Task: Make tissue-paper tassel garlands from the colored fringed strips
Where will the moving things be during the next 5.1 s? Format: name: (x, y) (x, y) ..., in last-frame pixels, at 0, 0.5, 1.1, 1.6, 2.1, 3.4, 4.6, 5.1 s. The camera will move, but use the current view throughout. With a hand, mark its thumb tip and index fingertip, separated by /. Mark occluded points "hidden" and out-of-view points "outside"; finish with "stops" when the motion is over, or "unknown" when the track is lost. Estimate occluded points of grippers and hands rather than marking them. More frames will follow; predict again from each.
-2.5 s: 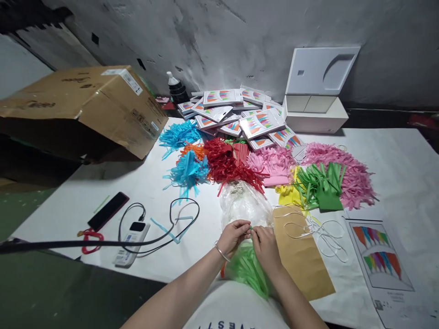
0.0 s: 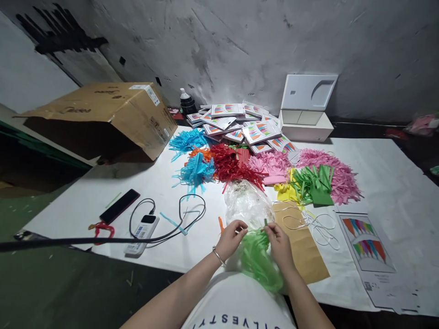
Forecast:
green tissue-paper tassel: (261, 260) (264, 226) (267, 224) (319, 225) (302, 230) stops
light green fringed tissue sheet: hidden (259, 263) (247, 257) (236, 233) (245, 236) (246, 248) (244, 244) (243, 248)
left hand: (250, 233)/(250, 229) (258, 246)/(253, 241) (242, 245)/(245, 249) (227, 236)/(228, 243) (244, 244)/(244, 250) (241, 262)/(245, 261) (238, 250)/(240, 241) (234, 251)/(236, 253)
right hand: (266, 228)/(264, 231) (285, 216)/(280, 217) (296, 219)/(292, 218) (334, 213)/(331, 215) (261, 238)/(248, 231) (274, 257)/(274, 247) (249, 253)/(246, 256) (253, 255)/(251, 256)

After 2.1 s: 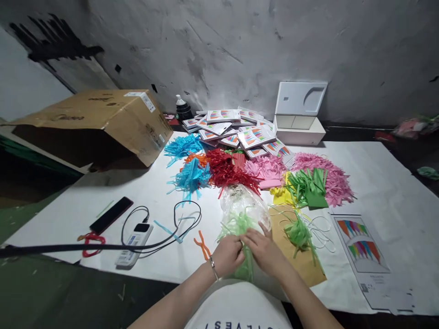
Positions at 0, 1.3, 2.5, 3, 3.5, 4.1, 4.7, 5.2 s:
light green fringed tissue sheet: (241, 242) (243, 254) (241, 250) (240, 254) (240, 253) (241, 255) (238, 253) (238, 251)
left hand: (240, 250)/(240, 256) (238, 269)/(243, 267) (235, 256)/(237, 247) (231, 258)/(233, 260) (233, 249)/(231, 253) (234, 257)/(236, 260) (232, 253)/(231, 254) (236, 256)/(237, 257)
right hand: (258, 244)/(245, 236) (271, 263)/(271, 253) (246, 260)/(243, 262) (250, 261)/(248, 262) (246, 257)/(245, 258) (249, 260)/(246, 262) (244, 257)/(243, 259) (241, 256)/(240, 259)

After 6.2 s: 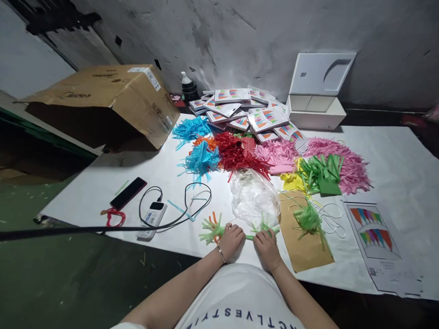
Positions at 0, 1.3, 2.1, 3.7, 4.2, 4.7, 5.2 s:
light green fringed tissue sheet: (247, 236) (248, 234) (249, 249) (265, 232) stops
left hand: (243, 237)/(244, 238) (249, 234)/(250, 237) (257, 236)/(254, 234) (265, 221)/(268, 221) (261, 203)/(262, 200) (261, 202)/(260, 202) (264, 204)/(263, 203)
right hand: (255, 239)/(253, 241) (254, 237)/(250, 237) (258, 237)/(254, 234) (270, 202)/(267, 210) (272, 206)/(269, 213) (269, 208)/(265, 213) (266, 209)/(262, 213)

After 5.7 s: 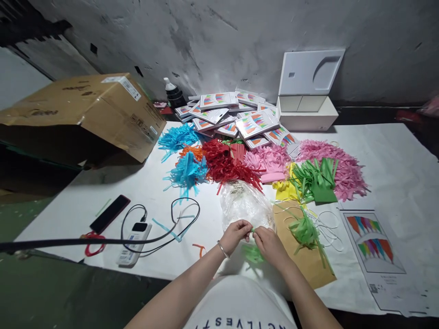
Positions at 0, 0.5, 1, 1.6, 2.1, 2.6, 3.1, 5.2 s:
light green fringed tissue sheet: (253, 253) (254, 258) (255, 264) (255, 271) (256, 273) (252, 270) (262, 267) (302, 231)
stack of yellow fringed tissue: (285, 188) (285, 188) (285, 188) (285, 188) (285, 188) (285, 188) (285, 188) (229, 236)
left hand: (253, 226)/(252, 230) (254, 237)/(253, 235) (255, 247)/(253, 244) (255, 254)/(254, 252) (255, 257)/(252, 254) (253, 254)/(251, 256) (265, 246)/(269, 247) (214, 226)/(220, 223)
right hand: (255, 234)/(254, 241) (255, 240)/(252, 248) (257, 250)/(255, 257) (255, 255)/(253, 262) (256, 256)/(254, 262) (252, 257)/(250, 257) (275, 256)/(271, 258) unknown

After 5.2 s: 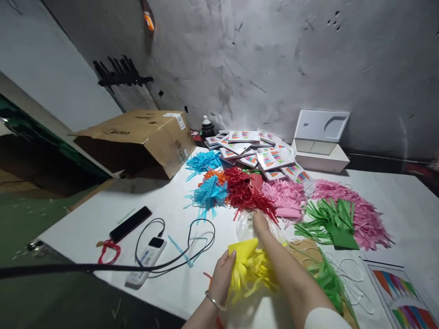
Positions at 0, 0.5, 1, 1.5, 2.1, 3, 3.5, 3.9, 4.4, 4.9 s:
stack of yellow fringed tissue: (250, 265) (253, 248) (261, 268) (264, 265) (259, 277) (275, 266) (301, 191) (305, 200) stops
yellow fringed tissue sheet: hidden hidden hidden hidden hidden (302, 290) (320, 279) (323, 274) (294, 271) (282, 296)
left hand: (239, 250)/(242, 248) (232, 246)/(246, 251) (253, 261)/(261, 265) (253, 264)/(263, 267) (258, 269)/(262, 278) (272, 243)/(276, 245) (311, 182)/(310, 181) (320, 266)/(324, 264) (293, 258)/(288, 246) (279, 269)/(272, 279)

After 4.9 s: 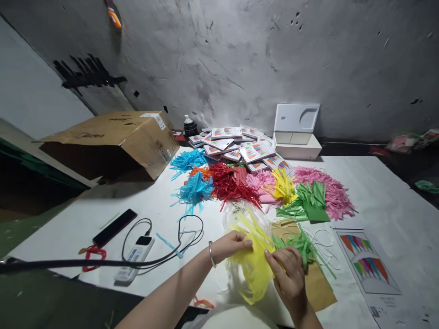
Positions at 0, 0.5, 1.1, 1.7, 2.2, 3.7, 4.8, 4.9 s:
yellow fringed tissue sheet: (255, 260) (260, 266) (265, 260) (242, 264) (246, 272) (246, 267) stops
left hand: (253, 239)/(250, 250) (264, 267)/(272, 272) (230, 271)/(232, 275) (227, 279)/(233, 270) (241, 286)/(246, 276) (244, 285)/(250, 287) (244, 258)/(241, 263) (243, 257)/(241, 262)
right hand: (279, 264)/(266, 253) (282, 260)/(271, 249) (276, 278)/(267, 269) (252, 287)/(247, 275) (255, 287)/(251, 273) (257, 290)/(252, 289) (261, 260)/(261, 265) (262, 261)/(260, 262)

